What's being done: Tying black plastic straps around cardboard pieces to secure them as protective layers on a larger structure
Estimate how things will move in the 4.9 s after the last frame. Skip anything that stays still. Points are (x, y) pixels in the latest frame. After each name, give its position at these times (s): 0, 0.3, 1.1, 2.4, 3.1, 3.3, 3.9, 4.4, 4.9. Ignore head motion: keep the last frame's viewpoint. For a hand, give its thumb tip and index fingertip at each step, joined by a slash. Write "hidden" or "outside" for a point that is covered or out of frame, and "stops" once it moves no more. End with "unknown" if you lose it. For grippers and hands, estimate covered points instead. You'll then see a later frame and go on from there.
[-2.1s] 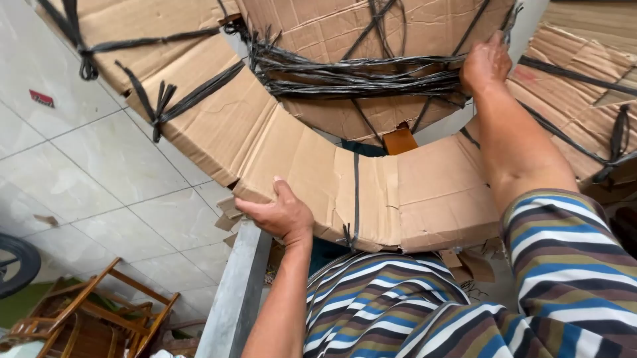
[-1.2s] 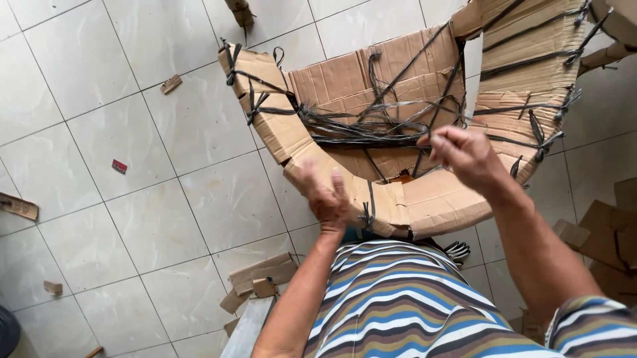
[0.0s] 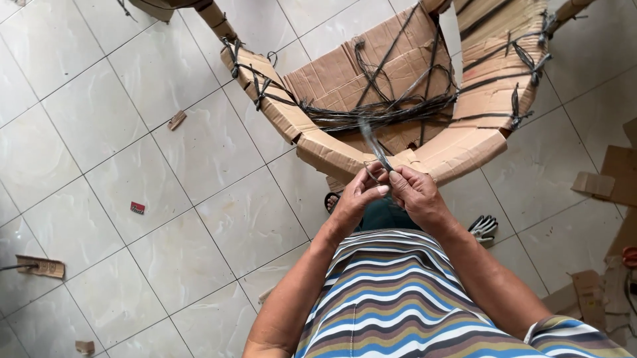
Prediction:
black plastic strap: (381, 159) (431, 191) (483, 198) (482, 179) (443, 184) (494, 168) (511, 133) (473, 120) (436, 107)
left hand: (390, 188)/(384, 161) (410, 201)/(409, 211) (381, 199)/(374, 208) (445, 171)/(435, 181) (402, 168)/(393, 182) (403, 149)/(399, 161) (445, 116)/(441, 123) (456, 108)/(447, 119) (436, 94)/(437, 96)
right hand: (391, 170)/(382, 183) (472, 143)/(452, 148) (512, 192)/(541, 178) (507, 183)/(499, 183) (474, 188)/(465, 190) (525, 175)/(517, 176) (519, 140)/(519, 142) (473, 130)/(472, 136) (484, 136)/(483, 143)

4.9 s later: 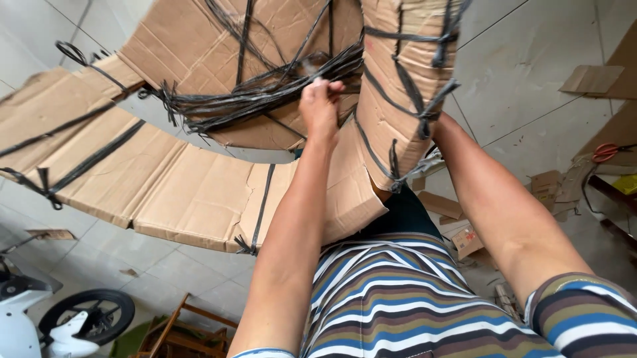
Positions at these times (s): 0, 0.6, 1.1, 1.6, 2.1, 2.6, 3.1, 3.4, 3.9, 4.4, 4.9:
black plastic strap: (333, 89) (445, 167) (443, 207) (441, 155) (399, 168) (399, 167) (414, 170) (423, 160) (414, 174) (403, 178) (423, 180)
left hand: (324, 81)/(328, 82) (369, 179)/(377, 179) (438, 201)/(437, 198) (467, 172)/(457, 159) (399, 199)/(403, 200) (406, 189)/(405, 194) (413, 178)/(415, 169) (412, 164)/(412, 162) (412, 172)/(415, 167) (410, 164)/(412, 173) (414, 165)/(402, 178)
right hand: (404, 118)/(404, 127) (477, 159)/(465, 164) (456, 201)/(455, 204) (419, 167)/(413, 184) (435, 157)/(421, 166) (431, 157)/(423, 166) (419, 193)/(413, 204) (438, 191)/(441, 196) (421, 194)/(425, 192) (422, 199)/(422, 185) (441, 192)/(440, 190)

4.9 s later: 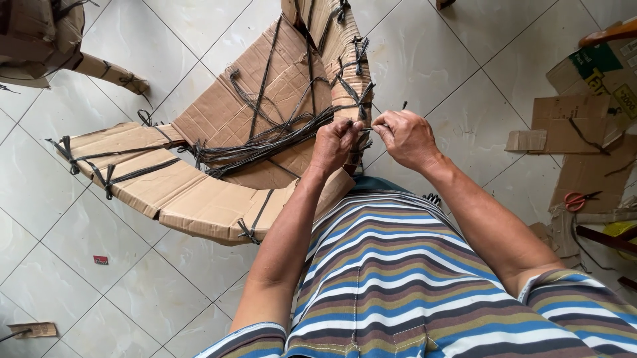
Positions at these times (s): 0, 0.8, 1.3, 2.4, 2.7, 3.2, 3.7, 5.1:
black plastic strap: (366, 128) (355, 122) (350, 128) (355, 128) (370, 131) (370, 123) (373, 120) (349, 118)
left hand: (360, 123)/(356, 137) (353, 118)/(356, 128) (346, 111)/(350, 126) (340, 135)/(342, 142) (353, 123)/(358, 133) (352, 112)/(358, 122) (350, 115)/(358, 124) (360, 126)/(360, 126)
right hand: (376, 128)/(376, 128) (359, 130)/(353, 109) (351, 131)/(351, 126) (387, 121)/(389, 127) (403, 135)/(402, 142) (381, 108)/(385, 119) (395, 99)/(395, 112) (357, 117)/(347, 117)

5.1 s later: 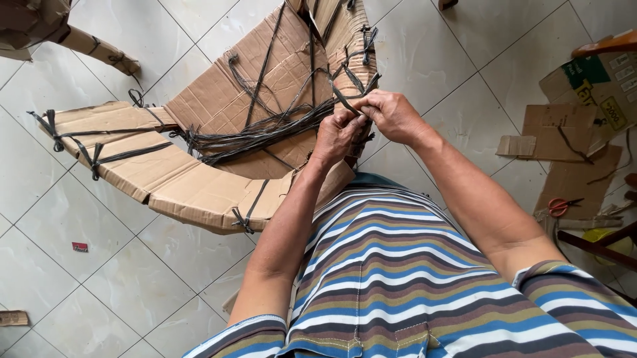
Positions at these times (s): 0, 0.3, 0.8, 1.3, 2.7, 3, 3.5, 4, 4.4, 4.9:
black plastic strap: (352, 108) (349, 107) (354, 106) (359, 117) (354, 113) (357, 121) (347, 118) stops
left hand: (363, 118)/(363, 118) (360, 111)/(361, 114) (353, 117)/(341, 105) (356, 123)/(345, 104) (359, 121)/(354, 123) (356, 131)/(347, 132) (257, 161)/(252, 154) (209, 185)/(208, 184) (207, 190)/(208, 189) (198, 189)/(200, 189)
right hand: (361, 107)/(352, 107) (366, 111)/(359, 111) (360, 113)/(362, 113) (359, 112)/(357, 114) (361, 114)/(360, 115) (372, 106)/(379, 112) (411, 103)/(406, 99) (324, 116)/(319, 116) (291, 157)/(292, 155) (296, 112)/(298, 112)

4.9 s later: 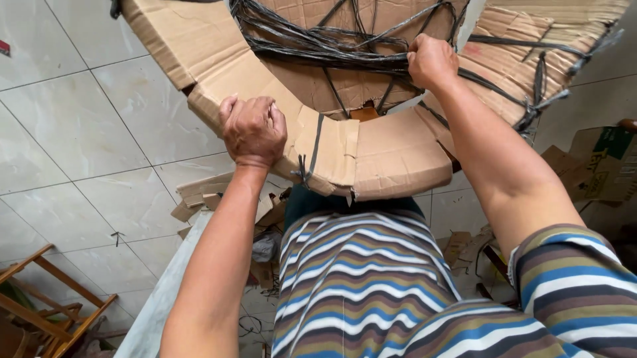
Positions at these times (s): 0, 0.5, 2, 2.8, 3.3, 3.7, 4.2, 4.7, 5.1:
black plastic strap: hidden hidden (459, 283) (411, 268) (404, 284) (384, 260) (411, 243) (419, 218) (409, 170)
left hand: (273, 108)/(274, 108) (274, 101)/(274, 96) (337, 238)/(327, 247) (346, 215)/(336, 230) (409, 276)/(389, 275) (383, 236)/(371, 233) (391, 171)/(376, 179) (457, 163)/(433, 155) (403, 152)/(395, 144)
right hand: (412, 53)/(412, 52) (397, 40)/(394, 31) (520, 269)/(509, 268) (455, 259)/(452, 258) (410, 299)/(399, 291) (400, 287)/(389, 279) (427, 262)/(424, 251) (417, 227)/(415, 222) (405, 180)/(405, 173)

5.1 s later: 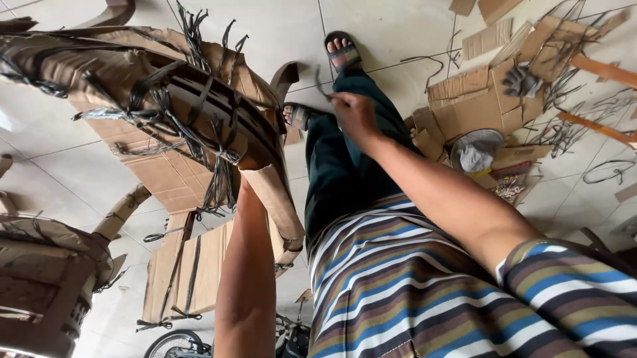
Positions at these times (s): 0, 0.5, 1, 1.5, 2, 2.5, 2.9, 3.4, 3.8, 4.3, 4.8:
black plastic strap: (323, 89) (278, 114) (239, 135) (235, 191) (264, 212) (259, 220) (273, 207) (275, 202) (245, 200) (253, 198) (255, 202)
left hand: (282, 131)/(283, 123) (270, 128)/(256, 119) (226, 138)/(237, 136) (228, 220)/(232, 214) (271, 211)/(274, 204) (278, 218)/(280, 217) (264, 211)/(264, 215) (257, 193)/(258, 200) (255, 188)/(265, 191) (241, 189)/(252, 190) (218, 196)/(218, 180)
right hand: (335, 98)/(329, 92) (281, 103)/(283, 111) (314, 124)/(318, 129) (314, 160)/(320, 159) (270, 225)/(284, 219) (257, 235)/(267, 224) (275, 204)/(291, 202) (285, 206)/(294, 205) (266, 229)/(237, 214) (261, 207)/(252, 203) (263, 201)/(264, 196)

